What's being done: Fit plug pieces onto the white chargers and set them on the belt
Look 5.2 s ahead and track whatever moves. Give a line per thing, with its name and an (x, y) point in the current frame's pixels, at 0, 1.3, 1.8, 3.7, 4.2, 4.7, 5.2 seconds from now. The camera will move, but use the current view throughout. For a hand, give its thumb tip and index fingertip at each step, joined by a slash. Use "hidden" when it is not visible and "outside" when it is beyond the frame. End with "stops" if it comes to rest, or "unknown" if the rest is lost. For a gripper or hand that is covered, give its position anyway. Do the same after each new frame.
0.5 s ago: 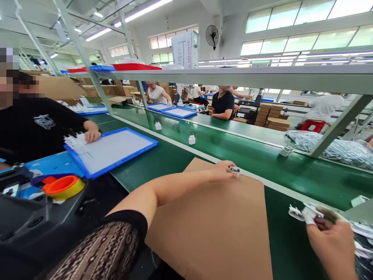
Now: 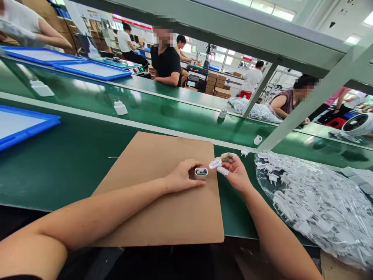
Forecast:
white charger body: (201, 173) (181, 169) (186, 168) hidden (149, 118) stops
white charger body: (258, 140) (258, 140) (258, 140) (223, 137) (210, 168) (201, 163) (192, 164)
white two-pin plug piece: (216, 163) (179, 166) (189, 167) hidden (148, 114) stops
white two-pin plug piece: hidden (230, 157) (230, 157) (230, 156) (225, 157) (209, 160) (196, 163)
left hand: (204, 181)/(203, 170) (202, 178)/(201, 174) (203, 181)/(201, 177) (215, 138)/(210, 137) (210, 175)/(210, 166) (209, 175)/(206, 170) (208, 174)/(204, 172)
right hand: (216, 167)/(220, 157) (203, 170)/(196, 165) (205, 171)/(199, 167) (222, 159)/(226, 153) (227, 154)/(226, 151) (213, 163)/(214, 159) (210, 166)/(203, 162)

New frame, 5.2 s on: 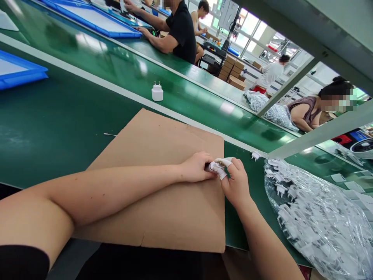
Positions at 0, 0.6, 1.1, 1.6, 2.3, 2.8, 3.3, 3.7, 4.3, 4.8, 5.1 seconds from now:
white charger body: (209, 166) (208, 167) (231, 175) (236, 129) (252, 126) (252, 126) (252, 126) (252, 126) hidden hidden hidden
white two-pin plug piece: (214, 166) (213, 166) (228, 169) (240, 125) (255, 120) (255, 120) (255, 120) hidden hidden hidden hidden
white two-pin plug piece: (255, 156) (255, 156) (255, 156) (252, 156) (241, 155) (235, 156) (235, 156) (234, 156) stops
left hand: (217, 176)/(213, 172) (217, 176)/(213, 172) (219, 176)/(214, 174) (223, 128)/(216, 123) (240, 148)/(235, 143) (243, 155)/(234, 155) (243, 157)/(234, 156) (243, 157)/(232, 156) (241, 157)/(231, 156) stops
right hand: (222, 168)/(216, 162) (224, 169)/(217, 166) (220, 167)/(219, 155) (239, 160)/(246, 154) (243, 154)/(244, 152) (235, 154)/(237, 153) (236, 153)/(237, 153) (234, 153)/(236, 153) stops

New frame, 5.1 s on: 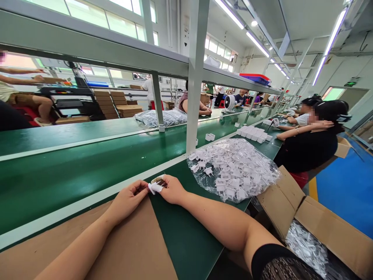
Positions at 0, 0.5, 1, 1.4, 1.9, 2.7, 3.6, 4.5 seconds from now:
white charger body: (210, 135) (210, 135) (210, 135) (210, 135) (210, 135) (210, 135) (156, 154) (94, 269)
white two-pin plug piece: (152, 188) (152, 188) (151, 188) (152, 188) (152, 188) (150, 186) (162, 182) outside
left hand: (152, 186)/(150, 190) (152, 187)/(150, 190) (152, 186)/(151, 190) (152, 186)/(151, 189) (152, 186)/(151, 190) (146, 182)/(147, 178) (150, 158)/(145, 155) (147, 231)/(143, 226)
right hand: (148, 189)/(150, 184) (151, 189)/(150, 184) (149, 189)/(150, 184) (149, 189)/(150, 185) (149, 189)/(150, 184) (151, 186)/(151, 182) (150, 189)/(148, 185) (141, 221)/(124, 219)

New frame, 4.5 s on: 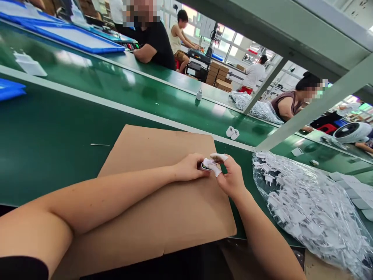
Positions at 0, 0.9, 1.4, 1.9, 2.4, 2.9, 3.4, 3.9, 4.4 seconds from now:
white charger body: (206, 166) (199, 164) (217, 167) (196, 118) (185, 113) stops
white charger body: (230, 131) (230, 131) (230, 131) (230, 131) (203, 118) (214, 141) (207, 160) (202, 158) (201, 158)
white two-pin plug piece: (209, 163) (203, 163) (219, 163) (198, 114) (186, 107) stops
white two-pin plug piece: hidden hidden hidden hidden (234, 154) (229, 153) (223, 161) (205, 158) (205, 157)
left hand: (212, 175)/(209, 170) (210, 174)/(205, 171) (213, 173)/(209, 168) (188, 122)/(183, 117) (201, 122)/(196, 115) (206, 146)/(201, 134) (209, 170)/(209, 161) (209, 166)/(205, 163) (209, 167)/(205, 163)
right hand: (215, 166)/(211, 156) (214, 167)/(205, 164) (224, 156)/(225, 145) (250, 165)/(250, 157) (235, 154)/(232, 149) (230, 153)/(226, 150) (217, 157)/(218, 151) (213, 160)/(206, 155) (213, 159)/(206, 157)

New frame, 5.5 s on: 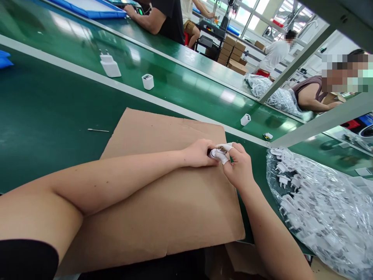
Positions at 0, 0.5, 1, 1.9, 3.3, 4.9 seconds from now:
white charger body: (212, 153) (211, 152) (233, 169) (204, 91) (43, 13) (43, 13)
white charger body: (148, 82) (148, 82) (148, 82) (148, 82) (196, 93) (201, 96)
white charger body: (245, 120) (245, 120) (245, 120) (245, 120) (214, 97) (230, 111)
white two-pin plug piece: (216, 152) (214, 152) (249, 176) (208, 83) outside outside
left hand: (219, 163)/(215, 159) (218, 163)/(214, 160) (222, 167)/(219, 160) (197, 97)/(192, 87) (203, 107)/(200, 102) (211, 107)/(209, 101)
right hand: (223, 153)/(217, 152) (222, 153)/(215, 152) (224, 157)/(221, 160) (269, 159)/(273, 156) (226, 122)/(230, 119) outside

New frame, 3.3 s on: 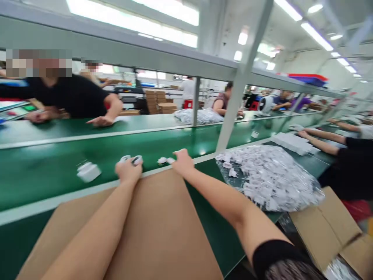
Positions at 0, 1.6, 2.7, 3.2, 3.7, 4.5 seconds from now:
white charger body: (125, 160) (134, 159) (147, 196) stops
white charger body: (138, 161) (150, 167) (148, 231) (150, 227) (151, 230) (142, 234)
white two-pin plug piece: hidden hidden (175, 202) (166, 208) (164, 211) (148, 228)
left hand: (144, 162)/(139, 159) (149, 160)/(145, 155) (166, 218)/(166, 208) (171, 231)/(166, 204) (173, 228)/(165, 217) (169, 227)/(160, 228)
right hand: (170, 162)/(173, 157) (289, 166)/(289, 163) (177, 199)/(179, 188) (172, 204)/(174, 195) (169, 206)/(170, 196) (166, 215)/(163, 221)

